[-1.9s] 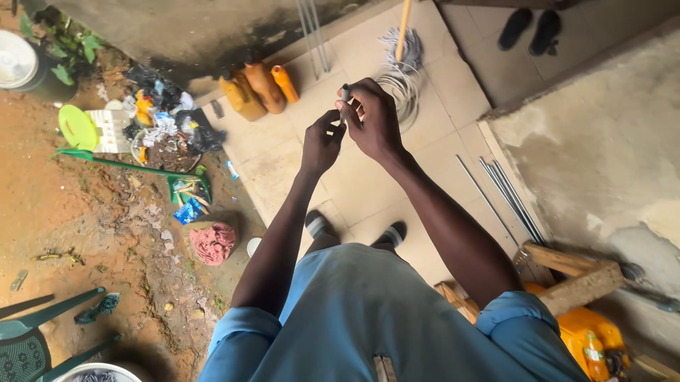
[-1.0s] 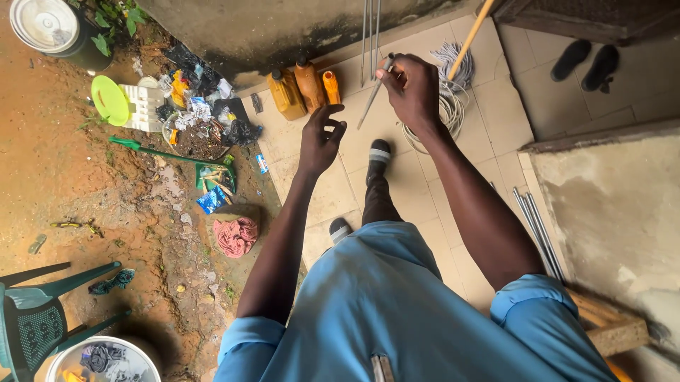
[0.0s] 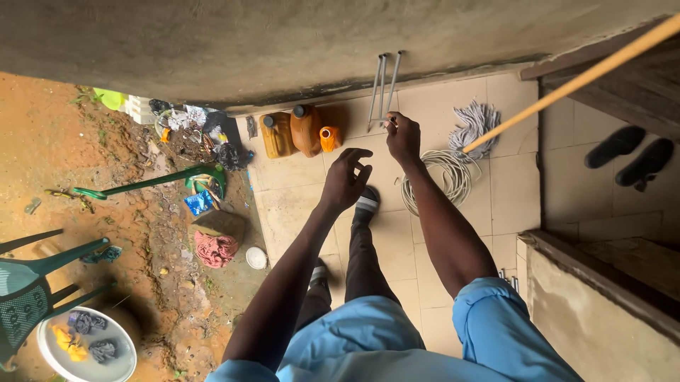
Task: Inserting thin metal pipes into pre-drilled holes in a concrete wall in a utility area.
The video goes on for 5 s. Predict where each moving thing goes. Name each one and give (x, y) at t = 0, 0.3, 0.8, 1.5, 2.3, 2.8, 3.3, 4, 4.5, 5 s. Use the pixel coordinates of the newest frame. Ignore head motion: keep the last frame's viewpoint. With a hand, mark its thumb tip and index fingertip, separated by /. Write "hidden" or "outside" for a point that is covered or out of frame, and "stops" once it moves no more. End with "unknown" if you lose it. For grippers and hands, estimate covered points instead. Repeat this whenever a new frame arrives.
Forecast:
thin grey metal pipe: (386, 124) (386, 129) (390, 131) (390, 133) (393, 128) outside stops
left hand: (368, 168)/(370, 153) (365, 164)/(367, 149) (365, 163)/(366, 150) (369, 171)/(370, 159) (364, 177)/(365, 164) (364, 172)/(365, 159) (364, 155)/(365, 142) (390, 111)/(395, 99) (445, 137)/(452, 126) (523, 225)/(532, 217)
right hand: (386, 121)/(388, 114) (386, 120)/(385, 113) (389, 114)/(390, 112) (388, 113)/(393, 117) (387, 112)/(395, 110) (382, 114)/(388, 115) (375, 120)/(379, 119) (409, 116)/(414, 117) (449, 164)/(452, 165) (521, 251)/(521, 251)

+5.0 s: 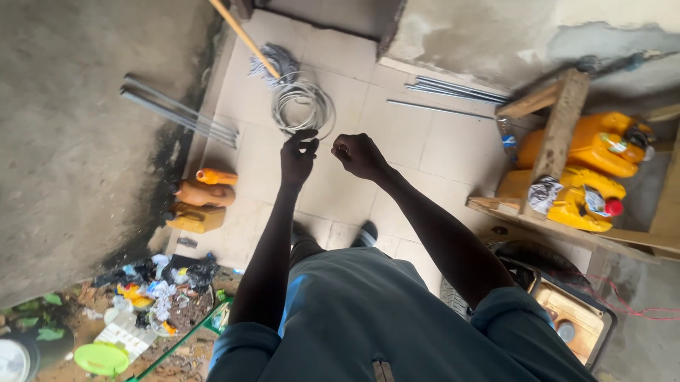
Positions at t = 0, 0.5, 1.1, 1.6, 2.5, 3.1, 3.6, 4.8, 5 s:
thin grey metal pipe: (441, 109) (441, 109) (441, 109) (441, 109) (441, 109) (441, 109) (439, 126) (483, 62) (484, 57)
left hand: (317, 139)/(316, 131) (398, 127)/(399, 119) (475, 105)/(478, 99) (498, 93)/(500, 89) (468, 109)/(461, 97) (430, 124)/(425, 117) (423, 119)/(419, 112) (464, 83)/(462, 76) (463, 86)/(461, 78)
right hand: (333, 150)/(336, 149) (413, 137)/(415, 138) (491, 117)/(492, 119) (513, 108)/(512, 111) (475, 114)/(475, 116) (428, 131)/(430, 120) (427, 133)/(424, 128) (474, 81)/(476, 75) (471, 79)/(473, 73)

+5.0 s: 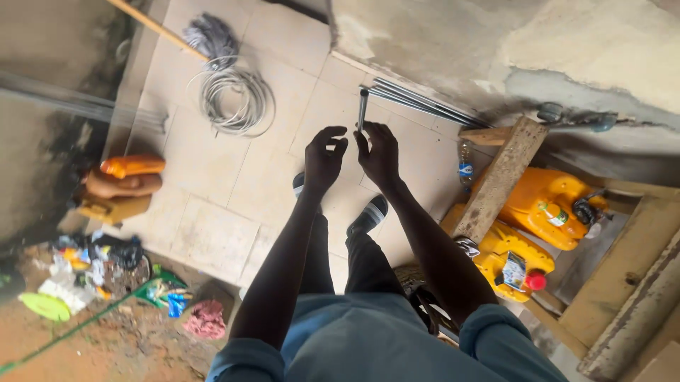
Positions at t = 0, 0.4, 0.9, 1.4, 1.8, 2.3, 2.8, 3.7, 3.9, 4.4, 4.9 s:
thin grey metal pipe: (361, 114) (246, 183) (81, 275) (5, 315) outside outside outside outside (7, 261) (39, 240) (55, 236)
left hand: (344, 142)/(343, 130) (265, 177)/(263, 166) (181, 217)/(176, 206) (150, 248)/(142, 235) (147, 267)/(144, 253) (134, 263)/(113, 252) (119, 261)/(105, 251) (116, 259)/(108, 251) (116, 261)/(108, 251) (97, 265)/(92, 256) (104, 260)/(101, 252)
right hand: (356, 135)/(358, 127) (278, 177)/(282, 172) (171, 227)/(172, 221) (108, 267)/(115, 263) (70, 295)/(70, 284) (43, 291)/(48, 278) (73, 262)/(76, 255) (105, 223)/(107, 219) (117, 220)/(119, 217) (136, 209)/(139, 209) (144, 203)/(147, 201)

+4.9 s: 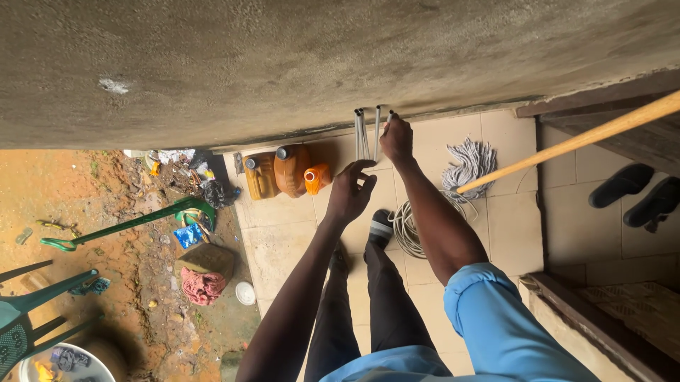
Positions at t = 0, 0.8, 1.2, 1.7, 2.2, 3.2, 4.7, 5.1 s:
thin grey metal pipe: (387, 128) outside stops
left hand: (374, 178)/(373, 163) (371, 185)/(370, 170) (369, 181)/(369, 166) (388, 178)/(388, 163) (461, 139)/(466, 123) (576, 176)/(589, 164) (647, 349)/(652, 345) (648, 351)/(652, 348)
right hand: (385, 123)/(388, 125) (385, 136)/(392, 126) (386, 146)/(393, 136) (399, 162)/(404, 154) (464, 149)/(471, 140) (579, 210)/(586, 204) (664, 379)/(665, 375) (662, 380)/(663, 376)

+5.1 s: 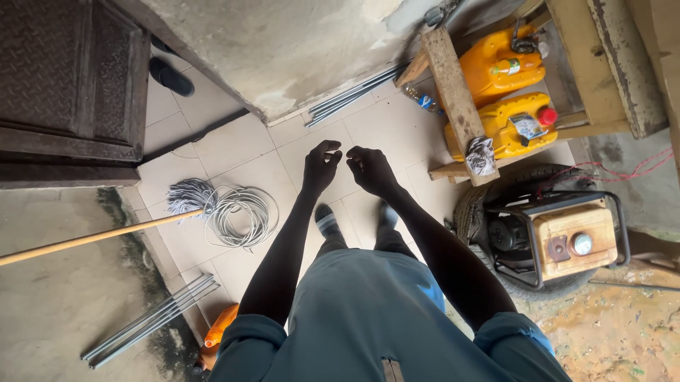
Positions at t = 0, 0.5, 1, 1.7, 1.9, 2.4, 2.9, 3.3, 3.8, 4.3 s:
thin grey metal pipe: hidden hidden (356, 100) (356, 100) (356, 100) (356, 111) (334, 115) (316, 92) (301, 80) (304, 97)
left hand: (339, 153)/(339, 143) (362, 134)/(359, 126) (353, 134)/(350, 128) (322, 133)/(318, 129) (318, 133)/(313, 130) (312, 128)/(307, 123) (311, 126)/(310, 122) (296, 117)/(293, 113) (303, 81)/(299, 75) (306, 90)/(302, 86)
right hand: (349, 160)/(347, 155) (375, 133)/(374, 131) (365, 127)/(364, 126) (335, 130)/(336, 128) (336, 128)/(332, 124) (336, 127)/(332, 126) (327, 133)/(316, 129) (312, 104)/(307, 99) (310, 94)/(302, 89) (318, 116)/(317, 109)

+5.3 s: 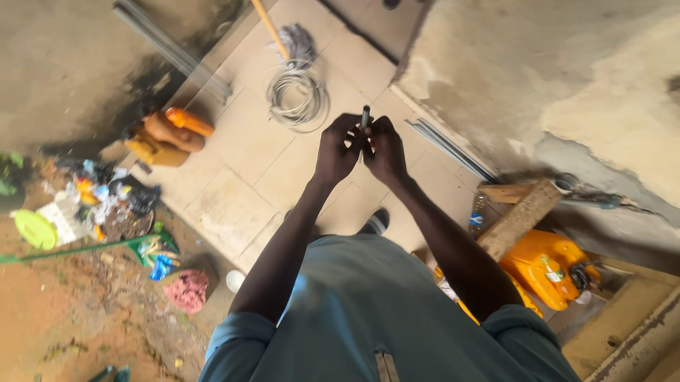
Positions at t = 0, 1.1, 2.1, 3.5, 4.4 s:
thin grey metal pipe: (364, 121) (248, 140) (206, 175) (210, 150) (217, 143)
left hand: (365, 133)/(368, 121) (246, 145)/(240, 133) (190, 196)/(181, 183) (161, 180)/(159, 172) (165, 180)/(166, 173)
right hand: (364, 138)/(363, 133) (260, 152)/(261, 148) (206, 180)/(206, 175) (208, 151)/(208, 146) (214, 140)/(216, 131)

